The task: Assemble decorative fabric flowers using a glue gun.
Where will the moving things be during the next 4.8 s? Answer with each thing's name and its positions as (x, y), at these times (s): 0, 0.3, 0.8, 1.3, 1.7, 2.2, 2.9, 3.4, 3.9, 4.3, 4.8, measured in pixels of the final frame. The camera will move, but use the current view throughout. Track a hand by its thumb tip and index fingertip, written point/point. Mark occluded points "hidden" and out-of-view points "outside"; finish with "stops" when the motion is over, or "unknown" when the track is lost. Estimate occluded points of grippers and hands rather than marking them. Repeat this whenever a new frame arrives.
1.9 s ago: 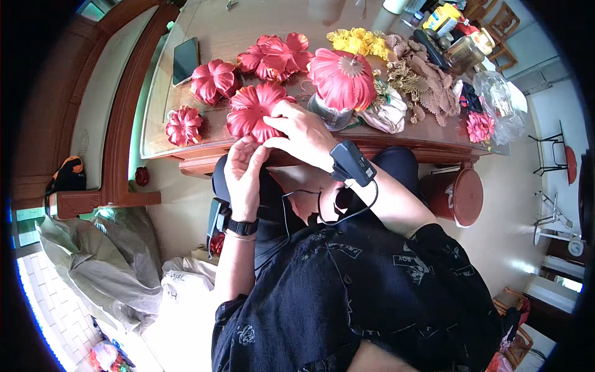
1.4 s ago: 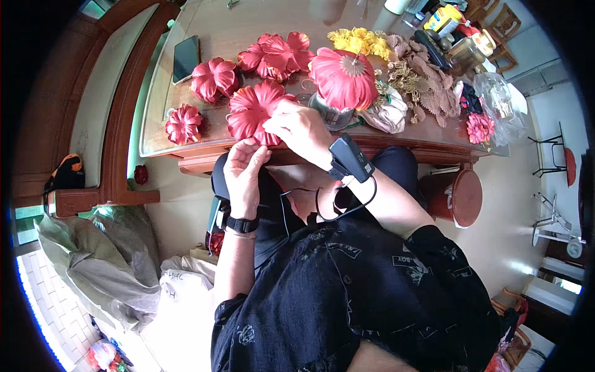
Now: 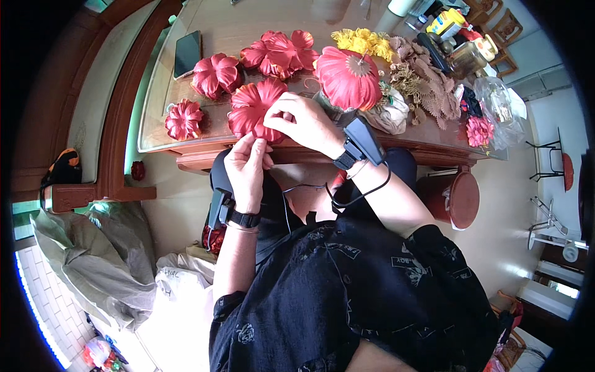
right hand: (270, 125)/(272, 117) (276, 139)/(270, 122) (274, 125)/(274, 122) (273, 130)/(276, 127) (270, 131)/(274, 122) (270, 125)/(273, 123) (269, 125)/(273, 125) (271, 124)/(274, 126) (270, 124)/(274, 122) (270, 124)/(274, 122) (275, 128)/(277, 125)

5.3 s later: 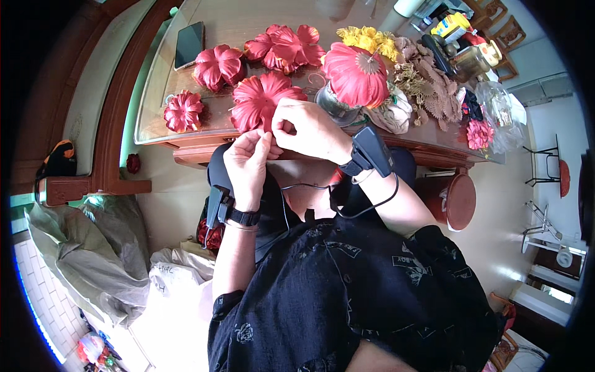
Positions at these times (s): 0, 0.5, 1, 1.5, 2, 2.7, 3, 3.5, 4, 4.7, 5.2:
red fabric petal layer: (262, 102) (262, 102) (263, 104) (263, 101) (263, 101) (287, 138) (304, 163) (318, 162) (316, 161) (325, 168) (340, 184)
left hand: (267, 133)/(270, 134) (268, 133)/(270, 133) (263, 135)/(264, 137) (268, 129)/(266, 125) (269, 128)/(265, 119) (295, 157)/(258, 116) (319, 192)/(283, 125) (301, 160)/(300, 141) (302, 154)/(306, 151) (312, 154)/(320, 154) (337, 169)/(340, 168)
right hand: (279, 132)/(284, 126) (282, 131)/(285, 127) (286, 121)/(289, 118) (284, 131)/(286, 125) (283, 109)/(284, 104) (298, 109)/(301, 107) (306, 136)/(307, 130) (337, 150)/(334, 147) (396, 123)/(400, 114) (407, 123)/(409, 118) (341, 159)/(339, 143)

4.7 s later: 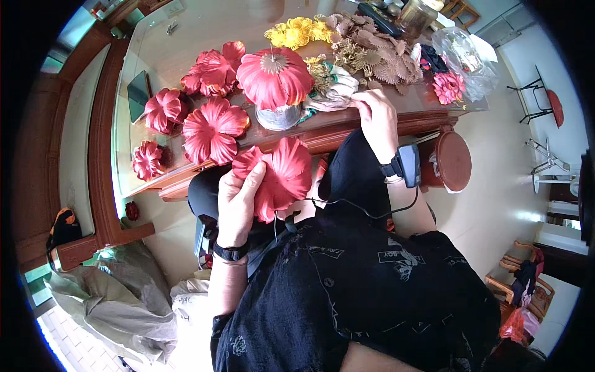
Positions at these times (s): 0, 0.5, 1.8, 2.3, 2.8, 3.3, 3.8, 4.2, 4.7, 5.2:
red fabric petal layer: (276, 176) (292, 187) (294, 188) (314, 150) (324, 136) (300, 145) (277, 57) (277, 57) (271, 58) (271, 58)
red fabric petal layer: hidden hidden (261, 179) (214, 170) (211, 128) (233, 122) stops
left hand: (258, 167)/(268, 163) (285, 173)/(291, 170) (277, 185)/(271, 168) (183, 177)/(180, 170) (184, 135)/(152, 132) (283, 161)/(283, 139) (245, 55)/(251, 51) (244, 48)/(251, 45) (240, 50)/(246, 45) (241, 52)/(245, 43)
right hand: (357, 101)/(358, 95) (283, 164)/(278, 149) (280, 172)/(285, 166) (326, 120)/(325, 122) (336, 113)/(334, 110) (318, 111)/(314, 111) (314, 21)/(313, 22) (313, 22)/(314, 22) (302, 34)/(297, 29) (290, 44)/(296, 48)

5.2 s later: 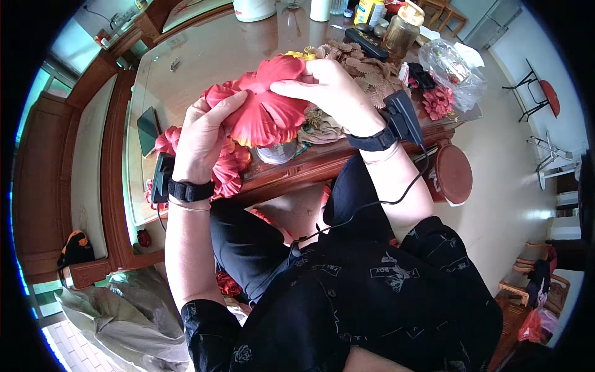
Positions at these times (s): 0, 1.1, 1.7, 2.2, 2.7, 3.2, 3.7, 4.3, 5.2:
left hand: (235, 97)/(238, 88) (232, 88)/(239, 85) (234, 92)/(241, 86) (237, 90)/(242, 88) (238, 93)/(242, 90) (240, 88)/(244, 86) (239, 89)/(244, 86) (250, 109)/(245, 99) (251, 107)/(252, 103)
right hand: (277, 88)/(284, 89) (286, 85)/(280, 79) (289, 91)/(289, 87) (288, 94)/(285, 87) (290, 95)/(284, 87) (293, 92)/(287, 82) (292, 94)/(287, 87) (288, 114)/(286, 106) (292, 112)/(290, 112)

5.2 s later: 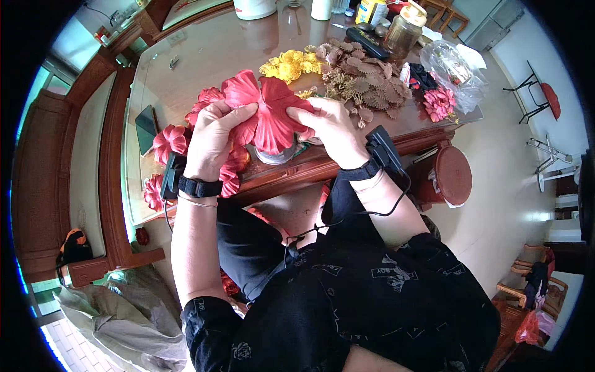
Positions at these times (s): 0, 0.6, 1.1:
left hand: (250, 106)/(251, 103) (249, 107)/(251, 101) (224, 138)/(231, 137)
right hand: (292, 112)/(290, 112) (299, 107)/(293, 108) (300, 85)/(295, 87)

